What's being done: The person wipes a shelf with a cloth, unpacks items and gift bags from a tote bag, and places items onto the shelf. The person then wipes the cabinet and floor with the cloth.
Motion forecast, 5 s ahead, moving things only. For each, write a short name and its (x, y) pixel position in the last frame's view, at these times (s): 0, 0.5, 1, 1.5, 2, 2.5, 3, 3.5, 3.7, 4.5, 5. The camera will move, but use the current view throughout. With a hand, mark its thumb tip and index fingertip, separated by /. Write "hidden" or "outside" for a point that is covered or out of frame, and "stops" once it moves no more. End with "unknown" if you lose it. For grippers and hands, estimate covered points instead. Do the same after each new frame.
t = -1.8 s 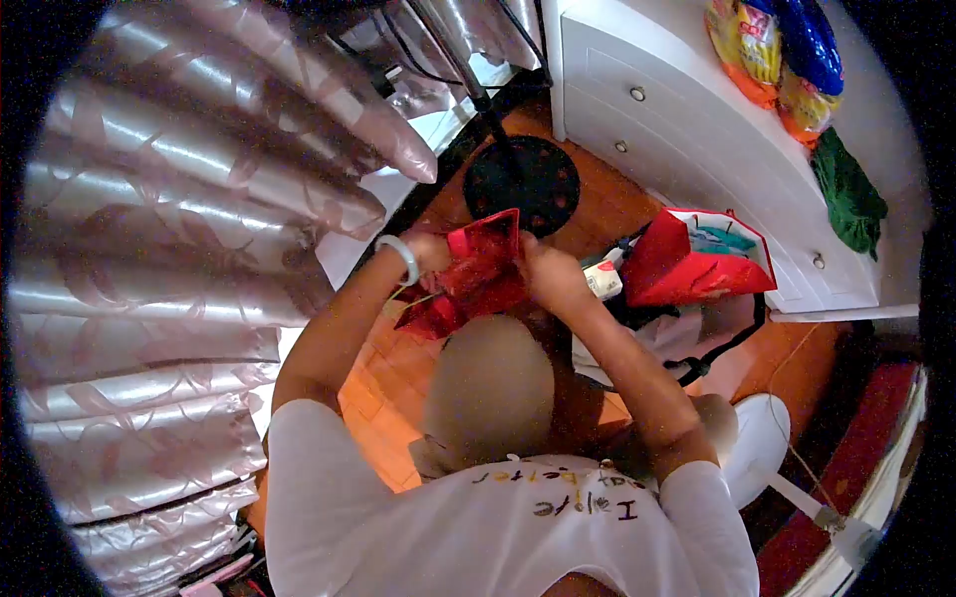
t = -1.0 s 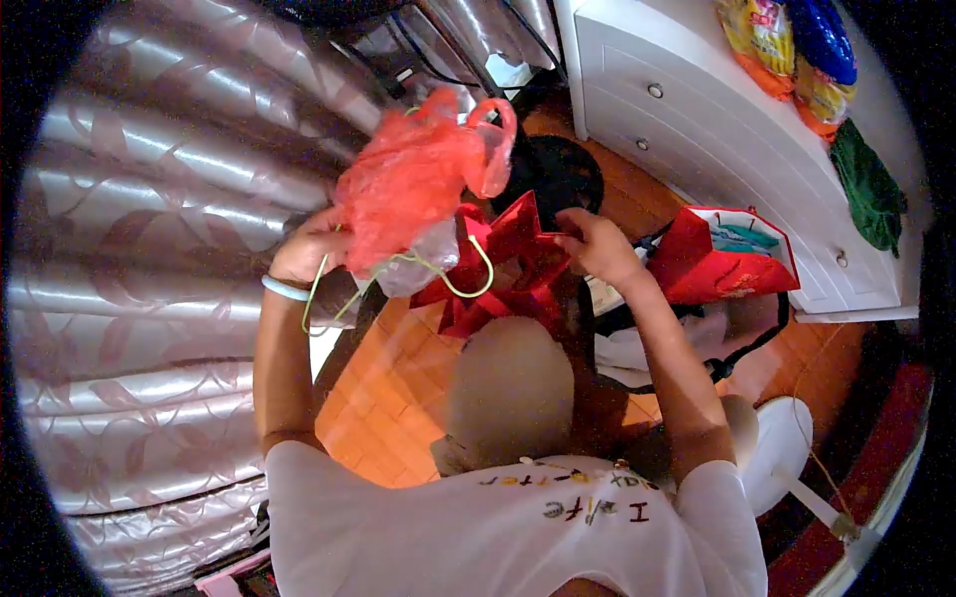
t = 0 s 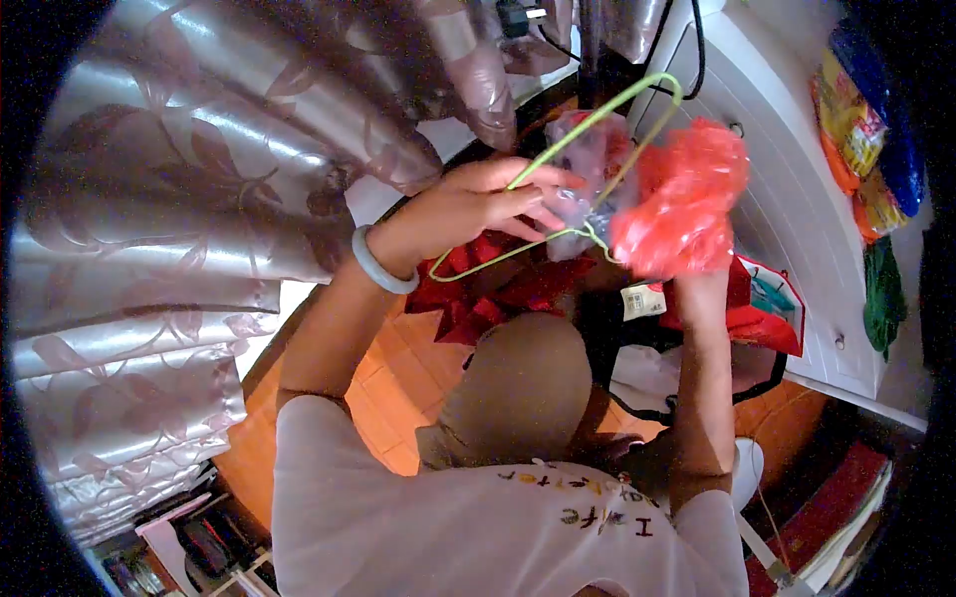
red fabric gift bag: (485, 291) (485, 291) (485, 291) (485, 291) (485, 291) (559, 246) (653, 211) (671, 274) (684, 277) (685, 282) (721, 363)
red plastic bag: (684, 201) (697, 213) (700, 191) (727, 195) (605, 214) (680, 197) (597, 267) (646, 371) (647, 388) (695, 394) (695, 394)
clear plastic bag: (586, 179) (599, 209) (627, 205) (659, 204) (624, 308) (668, 279) (652, 344) (689, 360) (702, 366) (746, 386) (746, 386)
green clothes hanger: (568, 187) (632, 204) (611, 149) (460, 117) (484, 215) (496, 189) (576, 187) (625, 189) (639, 196) (644, 222) (718, 265)
left hand: (548, 193)/(576, 192) (607, 199)/(633, 215) (589, 162)/(612, 165) (431, 168)/(461, 164) (474, 275)/(463, 220) (491, 205)/(478, 198) (559, 207)/(557, 203) (588, 217)/(581, 211) (604, 226)/(597, 220) (613, 258)/(608, 236) (667, 303)/(685, 283)
right hand: (663, 232)/(678, 196) (654, 245)/(641, 203) (649, 222)/(619, 205) (690, 214)/(671, 194) (593, 260)/(632, 203) (677, 226)/(691, 211) (630, 294)/(624, 261) (671, 377)/(659, 357) (672, 393)/(662, 365) (669, 351)/(666, 323) (571, 209)/(569, 201)

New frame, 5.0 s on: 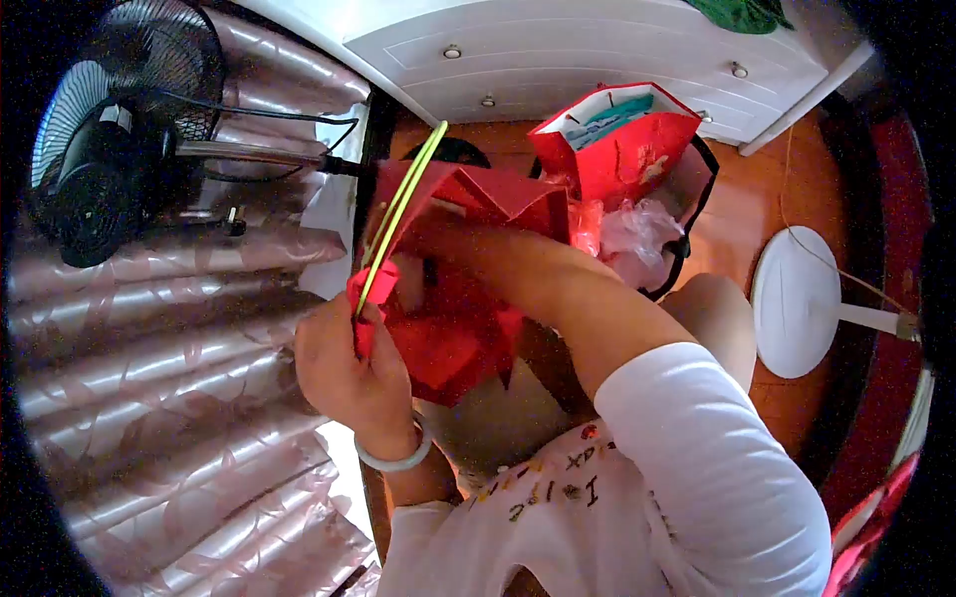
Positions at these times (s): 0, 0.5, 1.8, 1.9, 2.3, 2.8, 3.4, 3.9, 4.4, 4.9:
red fabric gift bag: (456, 291) (482, 263) (525, 276) (517, 284) (508, 320) (476, 211) (475, 197) (487, 242) (509, 302) (502, 274)
green clothes hanger: (388, 231) (427, 214) (448, 211) (433, 209) (439, 209) (419, 209) (411, 206) (428, 204) (458, 204) (401, 200)
folded white paper: hidden (505, 286) (428, 266) (434, 245) (475, 254) (483, 273) (476, 273) (485, 328) (450, 263) (447, 235)
left hand: (371, 302)/(358, 283) (395, 267)/(388, 252) (407, 270)/(407, 246) (395, 269)/(393, 244) (410, 258)/(400, 236) (398, 256)/(386, 241) (398, 249)/(379, 238) (406, 246)/(391, 235) (421, 258)/(413, 238) (377, 260)/(370, 237)
right hand: (413, 242)/(411, 236) (535, 267)/(529, 262) (437, 249)/(432, 233) (440, 236)/(429, 224) (494, 246)/(475, 238) (543, 274)/(535, 271) (541, 285)/(499, 287) (525, 340)/(504, 338) (464, 255)/(438, 236) (473, 252)/(461, 244)

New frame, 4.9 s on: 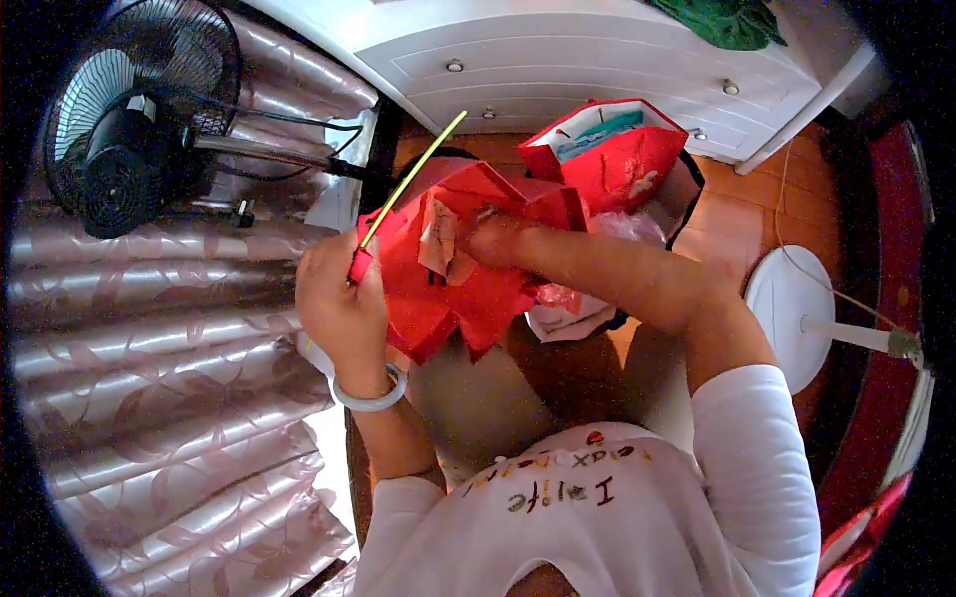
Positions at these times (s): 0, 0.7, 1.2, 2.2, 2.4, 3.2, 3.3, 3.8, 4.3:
red fabric gift bag: (471, 269) (370, 238) (365, 254) (372, 277) (375, 276) (368, 258) (369, 261) (350, 274) (365, 298)
red plastic bag: (557, 296) (557, 296) (572, 262) (598, 274) stops
green clothes hanger: (391, 201) (311, 241) (329, 255) (350, 264) (347, 256) (343, 239) (343, 235) (324, 254) (338, 283)
cream tissue pack: hidden hidden (517, 253) (514, 260) (514, 260) (512, 254) (510, 249) (505, 223) (534, 258)
left hand: (367, 254)/(362, 233) (314, 281)/(304, 273) (330, 291)/(320, 285) (351, 292)/(342, 287) (349, 288)/(340, 282) (340, 267)/(331, 259) (342, 265)/(332, 257) (327, 278)/(318, 272) (343, 312)/(335, 304)
right hand: (463, 257)/(453, 248) (553, 259)/(519, 218) (598, 238)/(595, 236) (539, 240)/(525, 232) (525, 248)/(515, 241) (543, 253)/(510, 225) (545, 249)/(510, 216) (542, 233)/(519, 189) (581, 274)/(550, 256)

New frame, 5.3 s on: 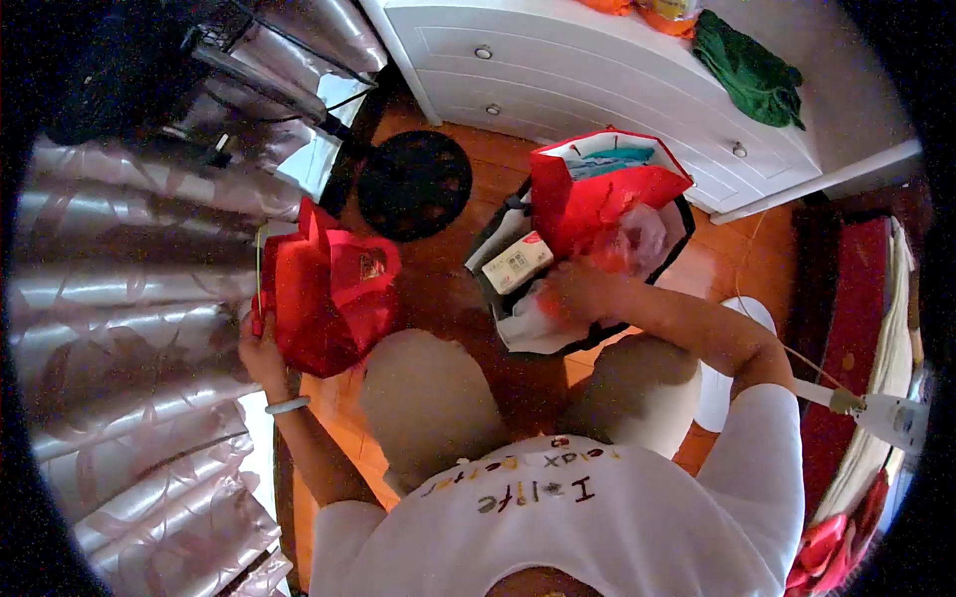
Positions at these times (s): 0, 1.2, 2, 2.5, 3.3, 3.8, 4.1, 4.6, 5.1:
red fabric gift bag: (329, 291) (311, 321) (363, 326) stops
green clothes hanger: (260, 284) (247, 325) (247, 361) (397, 202) (508, 211) (527, 150) (559, 127) (532, 112) (513, 97)
red paper gift bag with teal contents: (602, 187) (602, 187) (602, 187) (590, 190) (610, 218) (603, 196) (593, 186) (588, 153) (575, 159)
left hand: (266, 313)/(262, 304) (258, 350)/(252, 341) (263, 378)/(240, 369) (356, 239)/(368, 239) (499, 201)/(495, 200) (526, 183)/(511, 166) (588, 222)/(557, 145) (540, 168)/(525, 153) (507, 152)/(499, 147)
right hand: (568, 314)/(556, 302) (607, 270)/(593, 260) (640, 248)/(632, 211) (625, 183)/(605, 132) (662, 221)/(655, 211) (678, 200)/(673, 181) (645, 180)/(635, 165) (602, 247)/(596, 239) (585, 229)/(583, 224)

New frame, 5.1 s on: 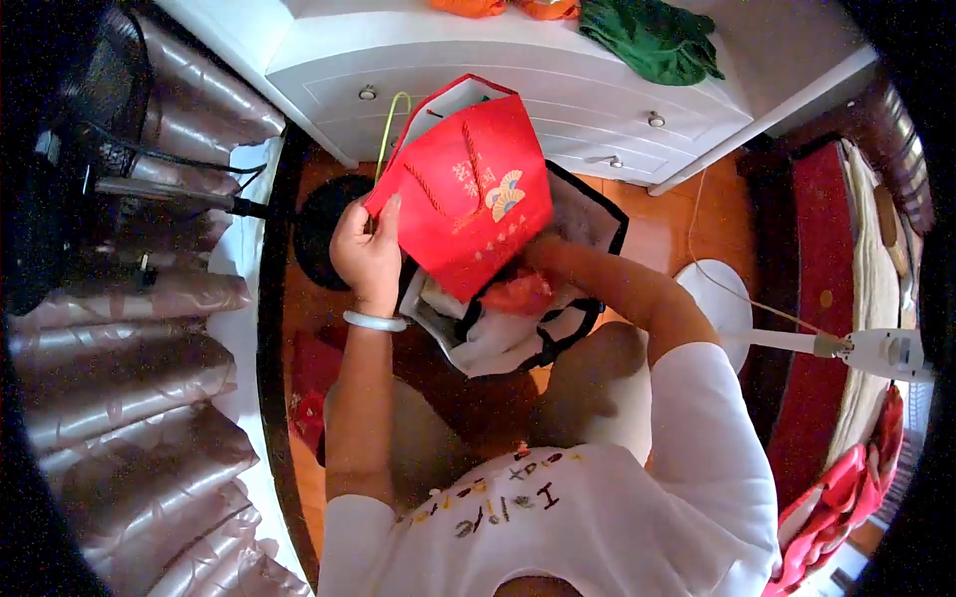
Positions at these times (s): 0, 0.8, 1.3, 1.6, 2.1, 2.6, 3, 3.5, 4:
green clothes hanger: (390, 142) (411, 144) (420, 151) (467, 159) (439, 146) (459, 146) (469, 149) (431, 150) (423, 154)
cream tissue pack: (442, 298) (442, 298) hidden hidden hidden hidden hidden hidden (641, 208)
red paper gift bag with teal contents: (466, 187) (482, 188) (487, 183) (527, 189) (519, 185) (541, 197) (551, 202) (538, 199) (527, 199)
black-trimmed tote bag: (520, 291) (520, 291) (544, 291) (551, 307) (561, 307) (568, 313) stops
left hand: (396, 200)/(389, 196) (410, 201)/(403, 200) (423, 207)/(417, 205) (466, 213)/(457, 212) (452, 201)/(441, 204) (462, 204)/(454, 208) (476, 211)/(469, 209) (452, 208)/(447, 210) (444, 218)/(441, 219)
right hand: (515, 240)/(513, 235) (530, 253)/(525, 248) (544, 248)/(537, 243) (563, 259)/(555, 254) (560, 256)/(551, 252) (533, 289)/(522, 284) (545, 290)/(533, 284) (574, 298)/(559, 290) (676, 213)/(680, 163)

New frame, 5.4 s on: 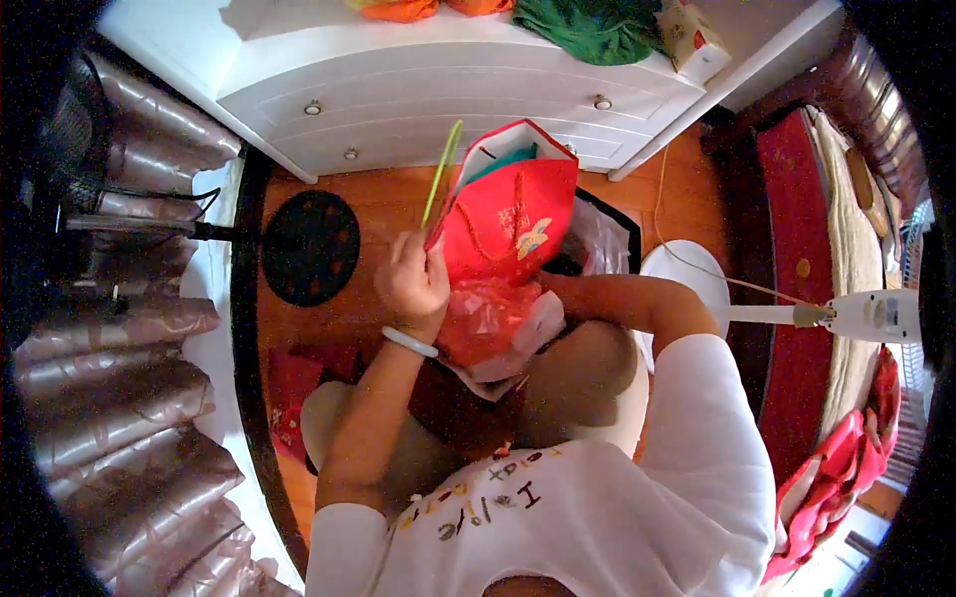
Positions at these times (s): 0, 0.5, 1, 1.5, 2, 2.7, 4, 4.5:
red plastic bag: (485, 318) (485, 318) (485, 318) (485, 318) (492, 324) (462, 325) hidden hidden
clear plastic bag: (597, 239) (597, 239) (597, 239) (597, 239) (597, 239) (554, 295) (453, 315) (456, 314)
green clothes hanger: (441, 182) (448, 192) (437, 237) (404, 214) (419, 224) (418, 229) (419, 243) (416, 240)
red paper gift bag with teal contents: (508, 206) (513, 201) (521, 230) (510, 241) stops
left hand: (436, 238)/(430, 233) (440, 250)/(437, 234) (473, 282)/(462, 254) (417, 256)/(404, 241) (438, 276)/(421, 241) (426, 279)/(419, 245) (425, 282)/(417, 248) (421, 275)/(415, 244)
right hand: (530, 313)/(519, 306) (527, 294)/(509, 279) (550, 296)/(533, 283) (497, 268)/(461, 225) (535, 336)/(511, 275) (551, 315)/(521, 272) (487, 352)/(469, 340) (496, 346)/(484, 338)

